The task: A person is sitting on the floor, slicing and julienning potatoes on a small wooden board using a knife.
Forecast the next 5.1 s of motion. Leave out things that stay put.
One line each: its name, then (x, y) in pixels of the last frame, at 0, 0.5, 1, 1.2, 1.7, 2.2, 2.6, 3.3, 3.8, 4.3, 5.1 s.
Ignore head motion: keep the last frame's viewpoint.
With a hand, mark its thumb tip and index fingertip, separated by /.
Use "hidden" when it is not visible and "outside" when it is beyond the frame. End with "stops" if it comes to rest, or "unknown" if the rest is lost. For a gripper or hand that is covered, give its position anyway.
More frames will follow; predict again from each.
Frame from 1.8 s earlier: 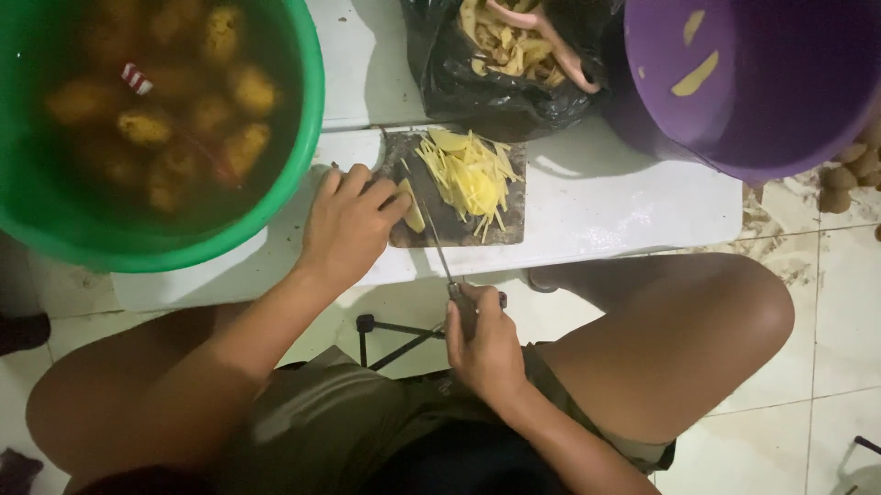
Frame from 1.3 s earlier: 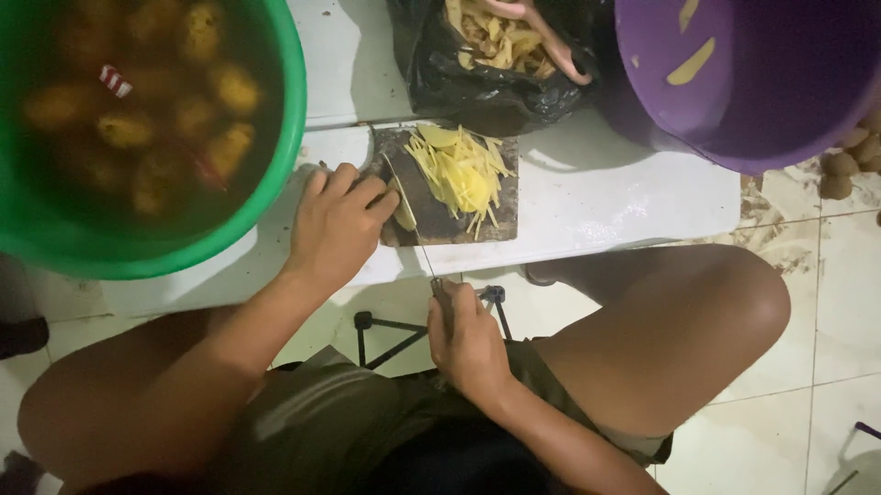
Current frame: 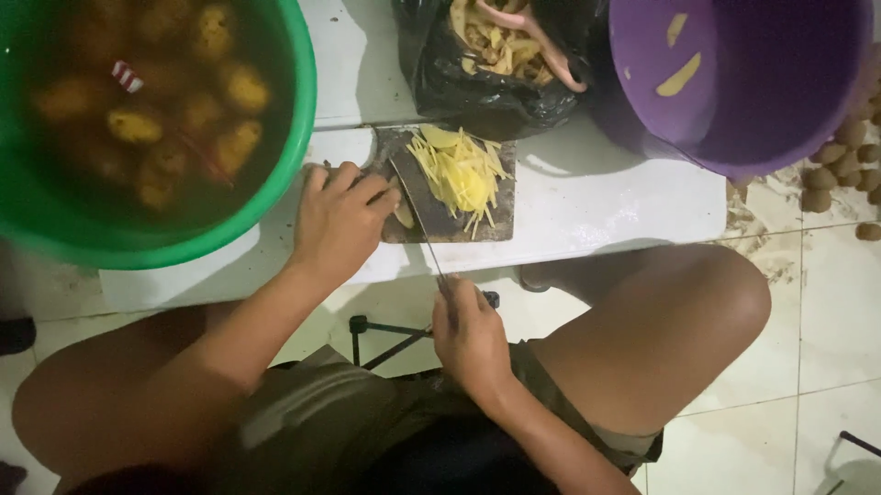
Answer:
kitchen knife with dark handle: (431, 250) (434, 252) (421, 246) (421, 245) (420, 244) (444, 250) (424, 250) (420, 244) (451, 253) (424, 252) (431, 257)
right hand: (436, 295)/(444, 291) (439, 295)/(451, 285) (426, 291)/(439, 281) (427, 291)/(437, 280) (422, 285)/(432, 278) (451, 299)/(458, 291) (429, 293)/(440, 284) (424, 287)/(433, 285) (451, 298)/(463, 286) (431, 297)/(442, 287) (436, 302)/(447, 294)

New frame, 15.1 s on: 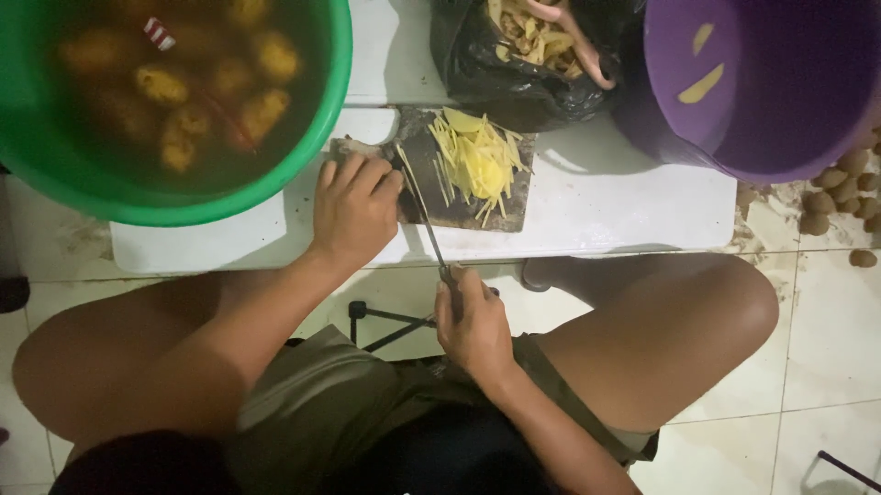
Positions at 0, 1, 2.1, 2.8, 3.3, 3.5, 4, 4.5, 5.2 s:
kitchen knife with dark handle: (434, 242) (434, 241) (474, 246) (473, 249) (499, 230) (498, 225) (526, 233) (543, 229) (558, 249)
long potato slice: (407, 184) (407, 181) (442, 189) hidden hidden hidden hidden hidden hidden
left hand: (400, 178)/(400, 179) (397, 176)/(398, 175) (406, 206)/(436, 176) (426, 192)/(457, 151) (438, 164)/(449, 127) (457, 157)/(457, 139) (451, 150)/(456, 125) (430, 158)/(439, 140) (439, 170)/(458, 127)
right hand: (443, 285)/(452, 280) (440, 283)/(445, 276) (479, 285)/(483, 280) (474, 286)/(482, 267) (535, 265)/(511, 257) (537, 260)/(514, 254) (559, 271)/(540, 259) (573, 272)/(555, 256) (581, 300)/(572, 280)

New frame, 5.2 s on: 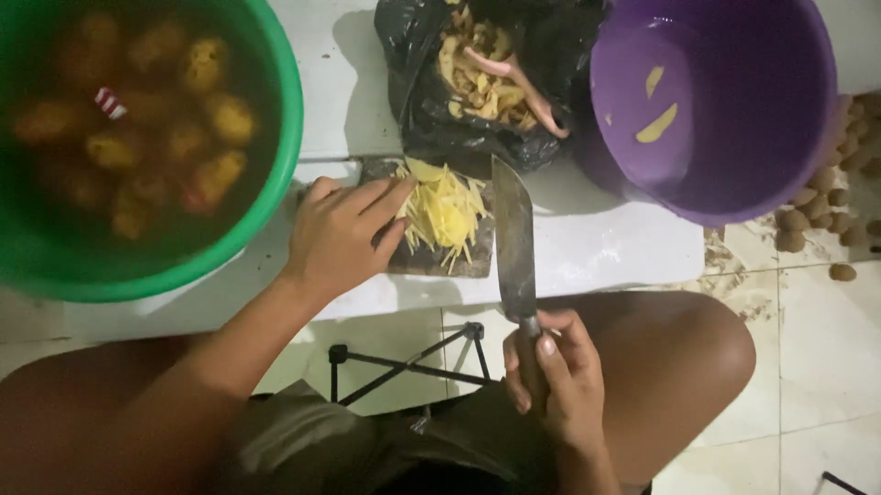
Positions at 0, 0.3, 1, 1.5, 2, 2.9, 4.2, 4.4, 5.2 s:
kitchen knife with dark handle: (519, 289) (529, 302) (532, 295) (419, 295) (425, 282) (412, 284) stops
small rounded potato slice: (424, 169) (434, 179) (385, 207) (351, 227) (357, 225) (363, 234) (369, 236) (369, 233) (365, 229)
left hand: (397, 217)/(410, 176) (414, 193)/(420, 180) (416, 181)/(425, 173) (341, 249)/(339, 235) (350, 243)/(350, 236) (351, 247)/(349, 233) (365, 226)/(364, 231) (366, 226)/(364, 232) (357, 232)/(365, 220)
right hand: (544, 341)/(534, 320) (554, 357)/(546, 335) (555, 348)/(547, 324) (436, 340)/(440, 325) (437, 327)/(444, 313) (426, 333)/(437, 313) (417, 331)/(424, 313) (413, 332)/(421, 314) (419, 345)/(425, 321)

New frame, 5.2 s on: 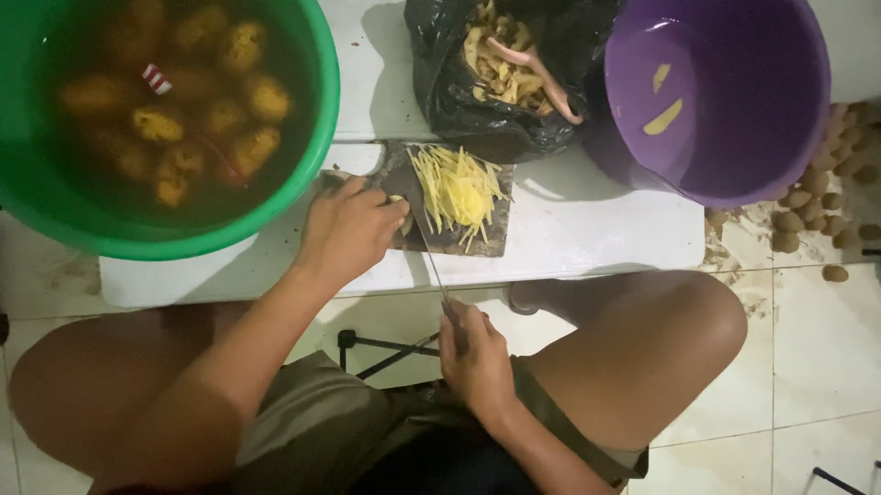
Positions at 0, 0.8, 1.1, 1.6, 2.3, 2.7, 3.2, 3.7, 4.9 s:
right hand: (446, 326)/(453, 304) (442, 312)/(448, 296) (440, 310)/(447, 296) (437, 306)/(443, 292) (444, 313)/(447, 297) (440, 311)/(446, 297) (454, 327)/(458, 314) (443, 312)/(447, 300) (453, 315)/(454, 304)

